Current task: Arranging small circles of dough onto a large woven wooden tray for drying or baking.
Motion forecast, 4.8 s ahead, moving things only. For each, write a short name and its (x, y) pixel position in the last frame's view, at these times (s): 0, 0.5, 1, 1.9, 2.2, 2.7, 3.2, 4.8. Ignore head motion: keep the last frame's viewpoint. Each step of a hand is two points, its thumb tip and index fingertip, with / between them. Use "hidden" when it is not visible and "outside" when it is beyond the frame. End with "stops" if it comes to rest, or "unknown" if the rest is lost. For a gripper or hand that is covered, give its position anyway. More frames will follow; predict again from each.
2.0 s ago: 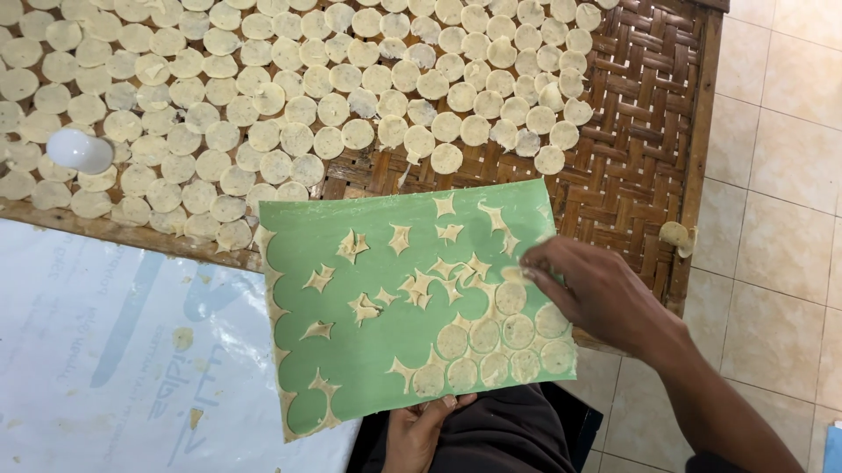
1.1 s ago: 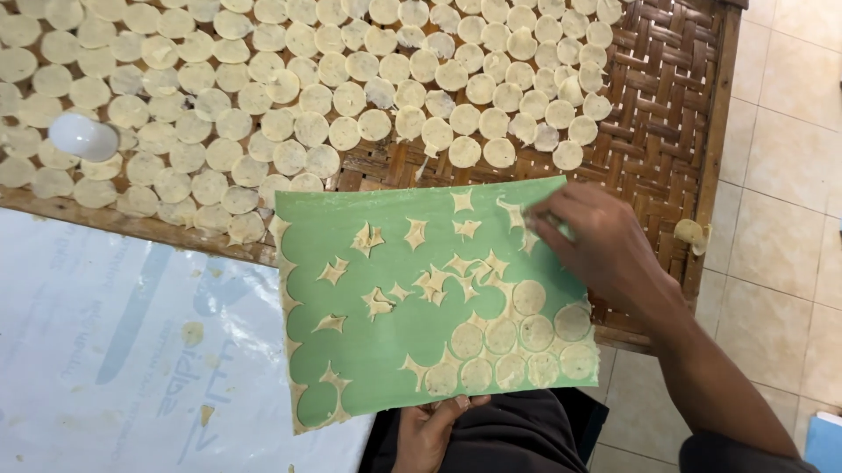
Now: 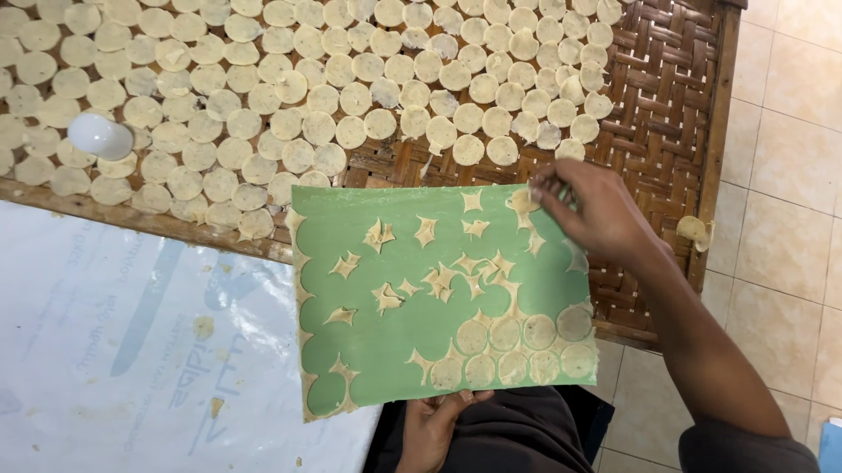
green plastic sheet: (441, 296) (441, 298) (442, 297) (446, 299) (450, 297) (447, 292) (457, 248) (499, 246)
small dough circle: (524, 201) (526, 154) stops
small dough circle: (472, 338) (472, 338) (472, 338) (536, 190) (549, 179) hidden hidden hidden
left hand: (464, 396)/(462, 368) (464, 398)/(464, 370) (471, 398)/(472, 384) (467, 403)/(468, 391) (467, 408)/(467, 370) (469, 403)/(471, 378) (479, 370)/(477, 330) (410, 348)/(419, 319)
right hand: (539, 197)/(539, 190) (543, 163)/(543, 143) (490, 337)/(474, 322) (551, 190)/(555, 181) (567, 176)/(568, 163) (612, 195)/(611, 174) (689, 256)/(654, 241) (605, 183)/(585, 187)

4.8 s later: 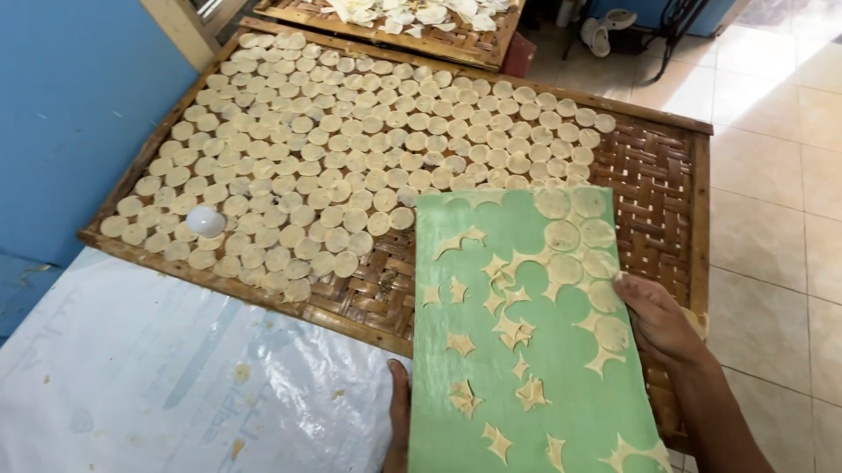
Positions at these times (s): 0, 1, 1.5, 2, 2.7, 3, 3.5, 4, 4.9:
green plastic sheet: (524, 344) (498, 381) (502, 384) (506, 386) stops
small dough circle: (612, 334) (612, 334) (597, 314) (583, 295) (589, 286) (568, 318) (565, 328) (572, 375) (579, 286)
left hand: (439, 442)/(451, 415) (497, 468)/(490, 424) (497, 452)/(491, 419) stops
right hand: (618, 288)/(600, 291) (562, 326)/(556, 305) (574, 324)/(576, 303) (592, 296)/(587, 285) (600, 289)/(591, 283) (581, 317)/(571, 309) (565, 335)/(565, 325) (569, 386)/(552, 351) (587, 291)/(583, 278)

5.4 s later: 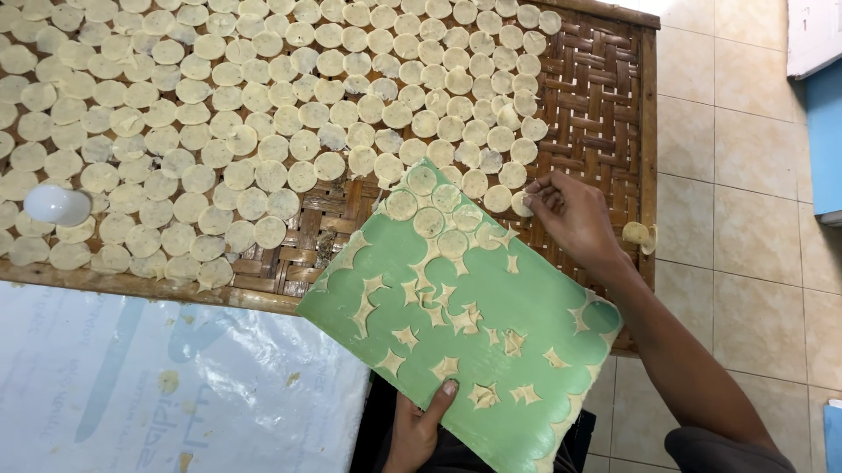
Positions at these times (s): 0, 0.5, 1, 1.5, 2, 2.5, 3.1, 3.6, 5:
small dough circle: (489, 236) (489, 236) (489, 236) (488, 235) (495, 230) (530, 209) (539, 183) stops
small dough circle: (467, 217) (467, 217) (467, 217) (467, 217) (467, 217) (467, 217) (467, 217) (471, 218) (548, 159)
right hand: (529, 205)/(533, 194) (511, 246)/(507, 226) (518, 272)/(519, 262) (497, 248)/(497, 238) (508, 241)/(507, 230) (548, 204)/(544, 196) (547, 188)/(548, 158) (488, 225)/(478, 204) (560, 161)/(562, 140)

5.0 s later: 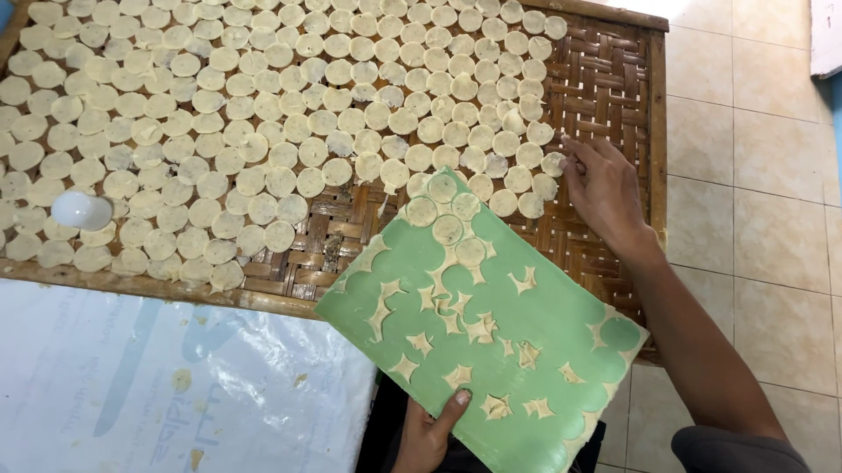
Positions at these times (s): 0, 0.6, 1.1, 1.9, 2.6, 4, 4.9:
small dough circle: (471, 251) (471, 251) (471, 251) (471, 251) (464, 254) (555, 142) (566, 136)
right hand: (567, 165)/(569, 144) (497, 258)/(498, 240) (508, 246)/(507, 235) (515, 282)/(514, 269) (484, 258)/(490, 250) (567, 143)/(573, 134) (513, 210)/(499, 184)

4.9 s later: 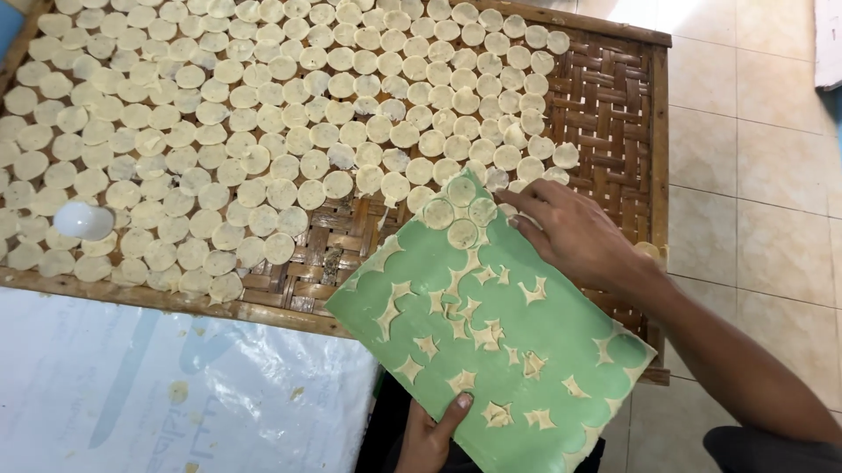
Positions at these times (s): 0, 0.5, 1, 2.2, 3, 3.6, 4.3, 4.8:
green plastic sheet: (487, 335) (487, 337) (486, 334) (491, 343) (503, 345) (506, 313) (506, 288) (511, 283)
small dough circle: (483, 210) (479, 215) (523, 190) (573, 119) stops
small dough circle: (462, 234) (462, 234) (462, 234) (462, 234) (487, 240) (566, 104) (579, 93) (579, 93)
small dough circle: (460, 191) (460, 191) (460, 191) (460, 191) (460, 191) (460, 191) (460, 191) (495, 151)
left hand: (464, 401)/(461, 369) (463, 402)/(457, 368) (463, 401)/(458, 368) (476, 412)/(464, 378) (489, 413)/(481, 383) (487, 386)/(471, 343) (481, 350)/(475, 321) (485, 349)/(478, 310)
right hand: (515, 224)/(501, 197) (494, 217)/(495, 207) (541, 191)/(540, 182) (476, 246)/(472, 224) (498, 243)/(493, 231) (572, 108)/(570, 98) (529, 151)/(524, 132) (507, 157)/(511, 151)

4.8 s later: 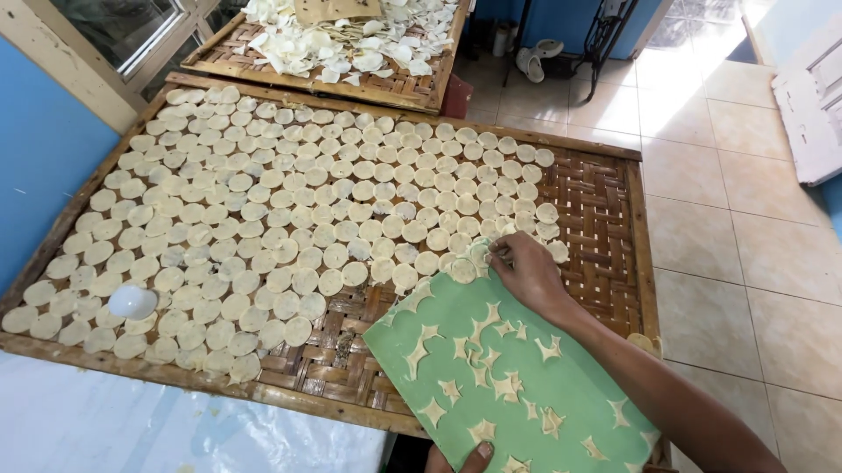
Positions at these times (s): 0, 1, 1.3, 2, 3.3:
small dough circle: (482, 256) (524, 270) (523, 279) (507, 317) (547, 191)
left hand: (483, 454)/(476, 409) (487, 453)/(484, 414) stops
right hand: (494, 261)/(497, 255) (536, 281)/(536, 269) (527, 289)/(527, 282) (527, 321)/(526, 318) (561, 192)/(561, 178)

